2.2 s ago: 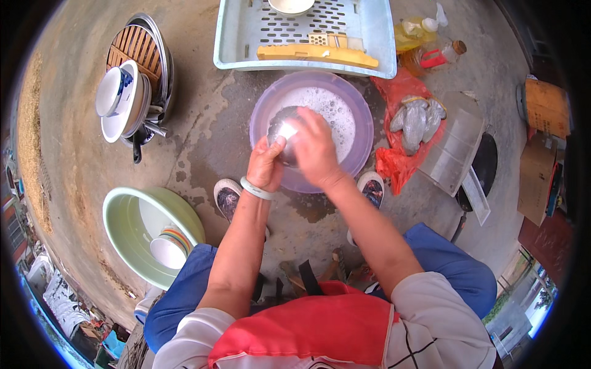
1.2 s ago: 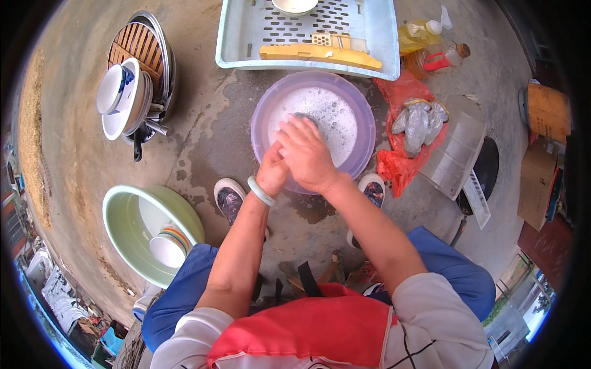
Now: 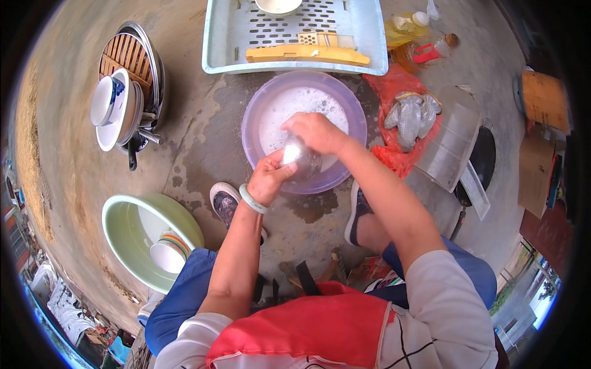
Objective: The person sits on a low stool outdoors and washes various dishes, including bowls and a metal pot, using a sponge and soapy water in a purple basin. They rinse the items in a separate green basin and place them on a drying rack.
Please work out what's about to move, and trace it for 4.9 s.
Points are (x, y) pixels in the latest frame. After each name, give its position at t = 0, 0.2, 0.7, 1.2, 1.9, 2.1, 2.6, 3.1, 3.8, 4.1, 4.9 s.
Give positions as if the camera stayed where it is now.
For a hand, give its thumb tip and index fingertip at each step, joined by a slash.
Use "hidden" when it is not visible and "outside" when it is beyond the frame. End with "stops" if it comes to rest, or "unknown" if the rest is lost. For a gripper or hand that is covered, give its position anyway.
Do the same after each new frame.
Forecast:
stainless steel bowl: (299, 155) (307, 146) (303, 141) (294, 152) (303, 145) (305, 143) (294, 122) (272, 131) (281, 132) (284, 133) (310, 120)
left hand: (297, 164)/(303, 152) (295, 159)/(303, 145) (287, 159)/(291, 139) (301, 166)/(303, 150) (303, 161)/(302, 149) (305, 164)/(304, 150) (285, 148)/(285, 124) (229, 139)/(247, 125) (264, 137)/(278, 127) (265, 133)/(277, 124) (268, 137)/(272, 134)
right hand: (292, 130)/(285, 128) (318, 117)/(304, 117) (334, 114)/(322, 115) (300, 130)/(298, 132) (289, 136)/(286, 135) (311, 112)/(301, 118) (312, 135)/(299, 129) (303, 139)/(301, 137) (295, 134)/(290, 122) (295, 132)/(294, 113) (340, 122)/(337, 100)

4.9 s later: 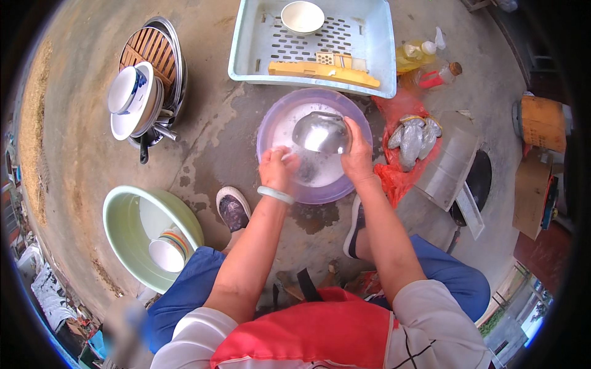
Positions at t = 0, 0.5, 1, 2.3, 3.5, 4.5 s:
stainless steel bowl: (321, 134) (320, 144) (322, 144) (296, 132) (302, 149) (302, 154)
left hand: (281, 146)/(285, 144) (317, 140)/(300, 122) (285, 130)/(295, 126) (291, 141)/(296, 133) (300, 159)/(306, 149) (297, 164)/(305, 152)
right hand: (349, 138)/(348, 118) (338, 142)/(338, 126) (336, 148)/(348, 123) (305, 175)/(299, 155) (311, 134)/(307, 123) (307, 142)/(301, 134)

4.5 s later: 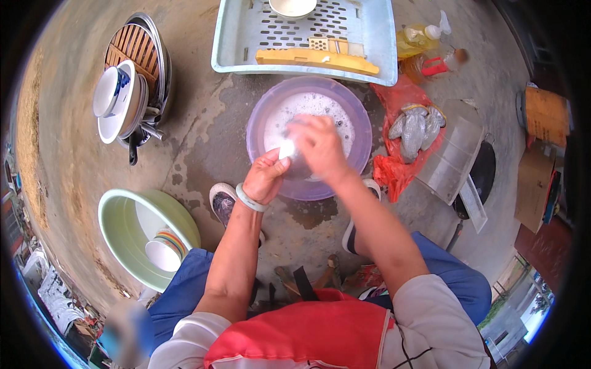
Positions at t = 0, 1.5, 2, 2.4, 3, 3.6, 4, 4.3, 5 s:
stainless steel bowl: (295, 149) (301, 146) (298, 132) (293, 135) (287, 133) (293, 132) (315, 122) (311, 123) (313, 138)
steel wool scrubber: hidden hidden (328, 147) (326, 123) hidden hidden hidden hidden hidden
left hand: (290, 160)/(298, 148) (284, 162)/(296, 150) (270, 152)/(285, 136) (259, 135)/(271, 125) (261, 137)/(273, 129) (254, 136)/(263, 126) (272, 147)/(280, 143) (270, 148)/(274, 144) (253, 144)/(259, 141)
right hand: (299, 136)/(293, 128) (314, 124)/(307, 116) (334, 133)/(323, 128) (330, 120)/(319, 109) (294, 156)/(287, 136) (322, 150)/(327, 131) (338, 125)/(341, 106) (333, 128)/(335, 109) (321, 149)/(324, 138)

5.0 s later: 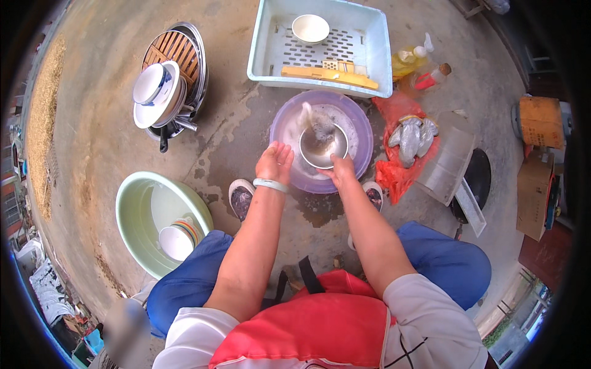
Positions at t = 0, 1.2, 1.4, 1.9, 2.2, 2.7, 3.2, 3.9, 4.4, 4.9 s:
stainless steel bowl: (323, 145) (360, 138) (361, 124) (345, 109) (370, 104) (384, 84) (342, 90) (351, 74) (342, 71) (342, 68)
left hand: (274, 143)/(278, 142) (310, 147)/(308, 79) (307, 124)/(314, 76) (312, 115)/(310, 89) (312, 115)/(315, 77) (348, 157)/(341, 113) (343, 117)/(343, 89) (319, 99)/(329, 78) (318, 96)/(329, 71) (321, 95)/(329, 67)
right hand: (330, 154)/(333, 146) (407, 144)/(400, 119) (400, 134)/(395, 99) (374, 127)/(369, 75) (376, 131)/(394, 63) (422, 88)/(433, 56) (389, 103)/(400, 61) (353, 143)/(401, 86) (347, 140)/(395, 79) (345, 139)/(393, 72)

